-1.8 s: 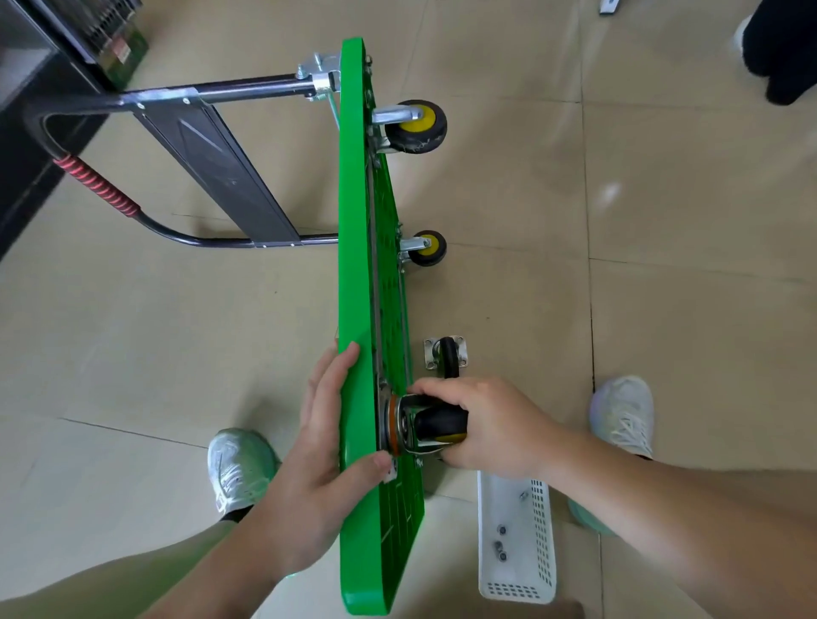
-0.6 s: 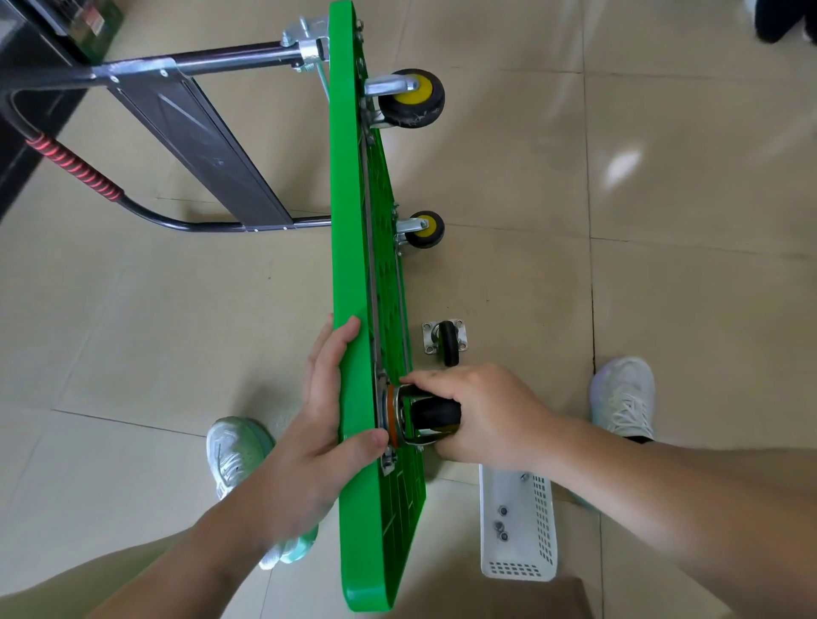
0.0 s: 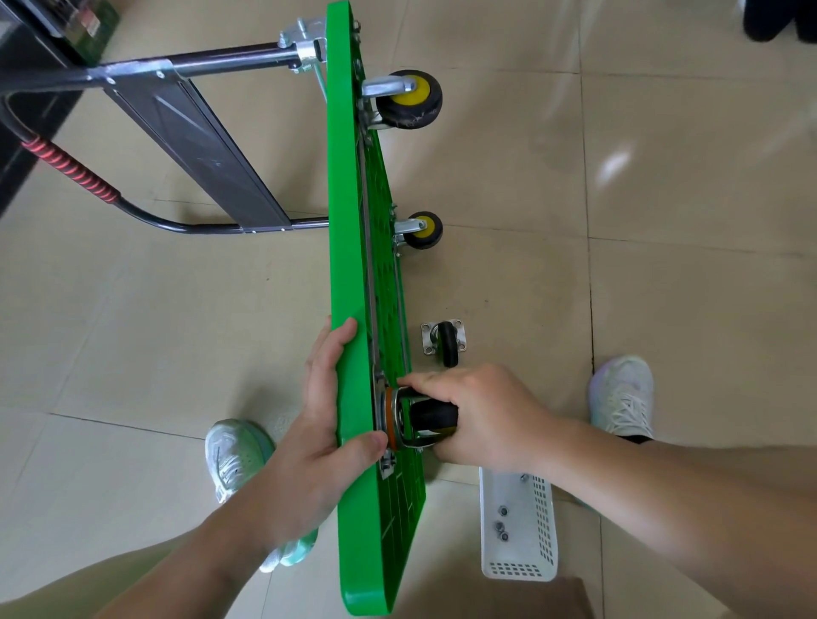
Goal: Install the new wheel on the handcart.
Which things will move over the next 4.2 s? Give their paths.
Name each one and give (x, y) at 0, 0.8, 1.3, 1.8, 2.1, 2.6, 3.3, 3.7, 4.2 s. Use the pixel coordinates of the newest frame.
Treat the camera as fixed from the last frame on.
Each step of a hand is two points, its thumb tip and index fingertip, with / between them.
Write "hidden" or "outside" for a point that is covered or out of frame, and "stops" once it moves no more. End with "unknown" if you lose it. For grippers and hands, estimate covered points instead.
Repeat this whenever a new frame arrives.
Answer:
small metal nut: (525, 479) (525, 479) (525, 479) (525, 479) (525, 479) (518, 474) (511, 468) (517, 428) (470, 367)
left hand: (387, 442)/(360, 326) (385, 442)/(356, 326) (386, 440)/(362, 324) (391, 438)/(363, 327) (390, 473)/(361, 341) (395, 493)/(366, 364) (391, 487)/(368, 363) (392, 473)/(367, 353) (390, 465)/(369, 345)
right hand: (435, 443)/(393, 375) (429, 438)/(389, 370) (433, 436)/(393, 371) (423, 456)/(404, 351) (528, 419)/(528, 371) (525, 494)/(524, 488) (510, 469)/(506, 467) (519, 437)/(511, 426) (468, 377)/(460, 365)

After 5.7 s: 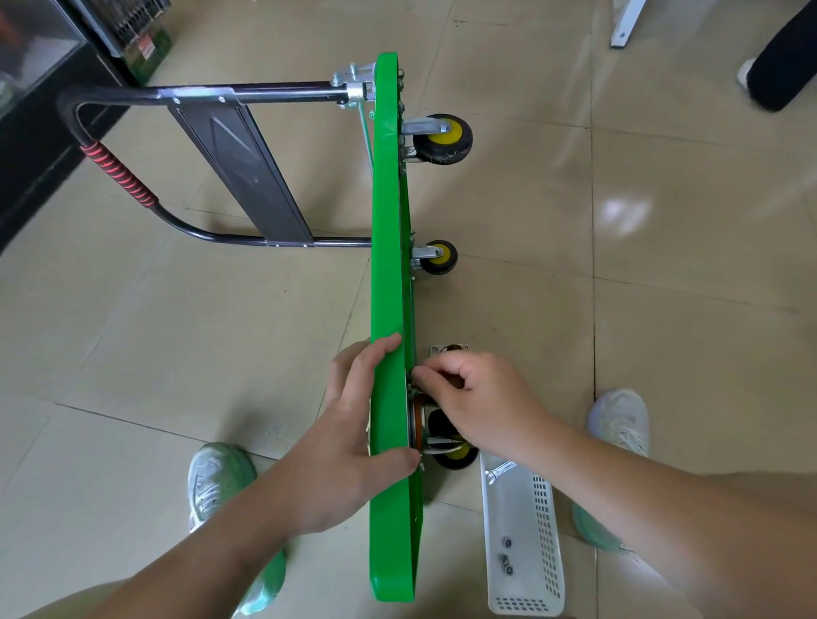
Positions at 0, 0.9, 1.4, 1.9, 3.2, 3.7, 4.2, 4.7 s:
right hand: (415, 368)/(407, 378) (411, 371)/(419, 391) (410, 368)/(425, 394) (410, 387)/(411, 379) (414, 369)/(424, 392) (410, 381)/(410, 379) (412, 371)/(417, 383) (410, 378)/(408, 379)

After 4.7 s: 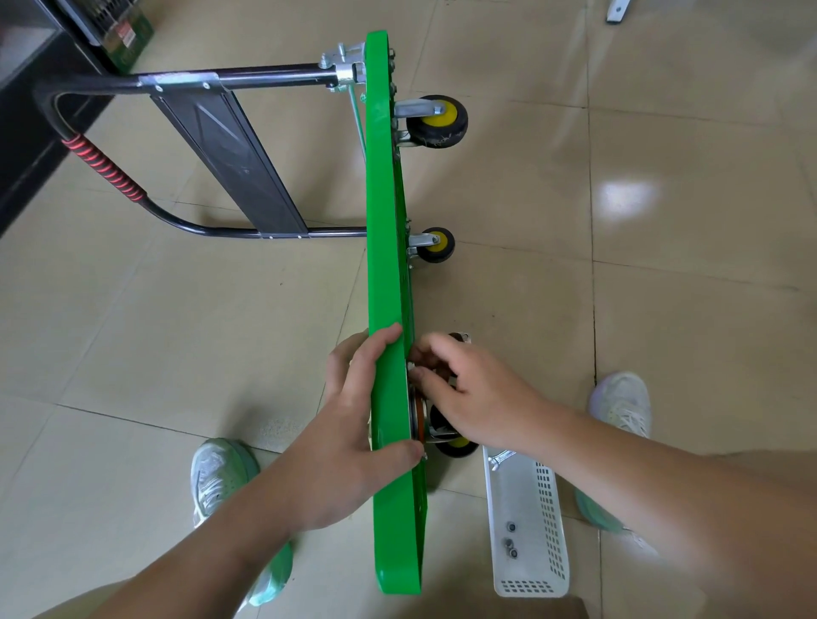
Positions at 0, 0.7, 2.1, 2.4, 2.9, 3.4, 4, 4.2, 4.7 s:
left hand: (419, 450)/(403, 328) (422, 452)/(403, 322) (417, 446)/(392, 320) (417, 446)/(394, 322) (416, 444)/(393, 326) (416, 445)/(394, 326) (416, 461)/(388, 360) (422, 493)/(385, 386) (423, 493)/(387, 392)
right hand: (411, 368)/(408, 370) (412, 348)/(433, 382) (408, 364)/(426, 380) (406, 356)/(421, 377) (408, 369)/(416, 373) (409, 364)/(421, 381) (428, 391)/(429, 377) (497, 449)/(494, 423) (522, 537)/(522, 534)

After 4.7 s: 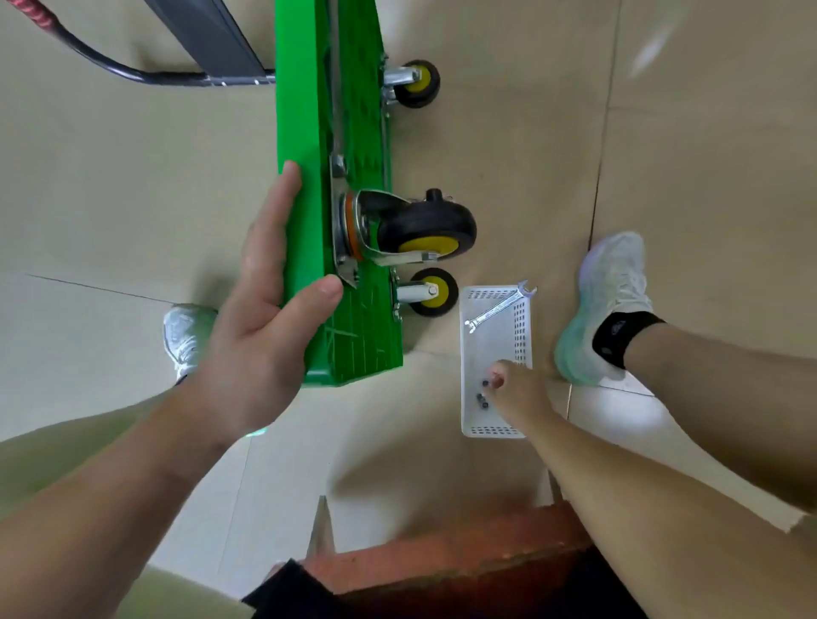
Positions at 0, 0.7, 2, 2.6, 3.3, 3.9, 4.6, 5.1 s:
small metal nut: (486, 383) (481, 355) (345, 257) stops
right hand: (489, 387)/(489, 384) (476, 356)/(480, 355) (349, 268)/(344, 248) (349, 265)/(349, 248) (351, 236)/(363, 259) (346, 264)/(351, 258) (362, 233)/(369, 264) (361, 248)/(362, 267)

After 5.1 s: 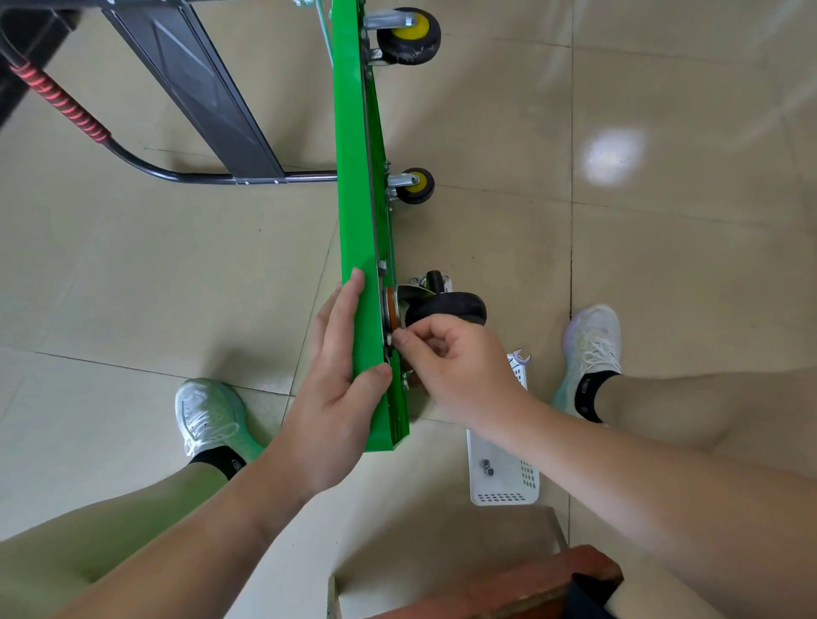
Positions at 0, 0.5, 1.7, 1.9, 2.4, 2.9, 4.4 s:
right hand: (399, 332)/(399, 347) (391, 336)/(389, 346) (391, 333)/(384, 355) (392, 342)/(386, 342) (394, 336)/(390, 342) (395, 326)/(393, 366) (404, 346)/(398, 342)

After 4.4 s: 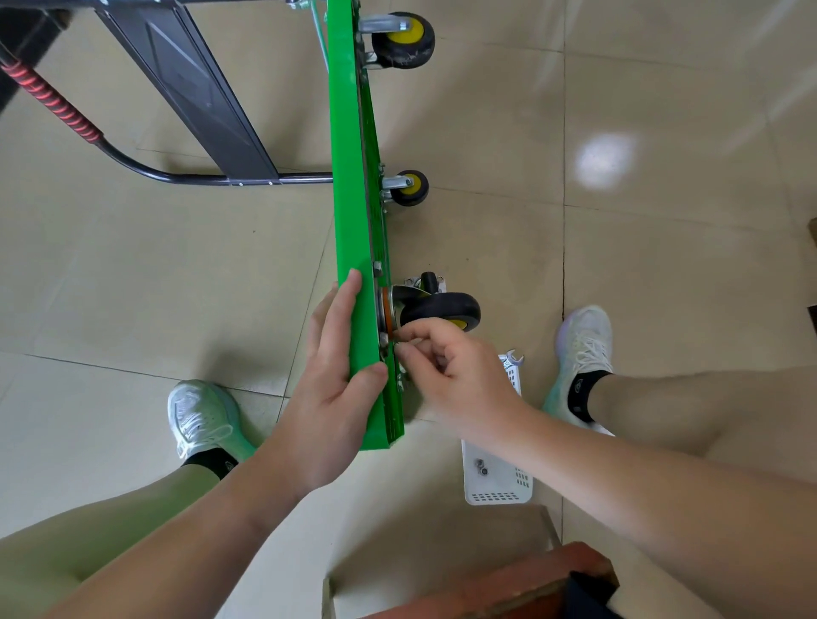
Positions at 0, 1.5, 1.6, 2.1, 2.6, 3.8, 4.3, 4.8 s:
small metal nut: (479, 463) (476, 450) (481, 444) (453, 357) (396, 355) stops
left hand: (375, 370)/(362, 271) (364, 345)/(358, 264) (364, 341)/(361, 258) stops
right hand: (399, 347)/(393, 343) (479, 449)/(480, 454) (484, 444)/(483, 452) (455, 368)/(449, 357) (390, 359)/(388, 350) (382, 351)/(377, 356) (388, 358)/(386, 361) (390, 351)/(388, 359)

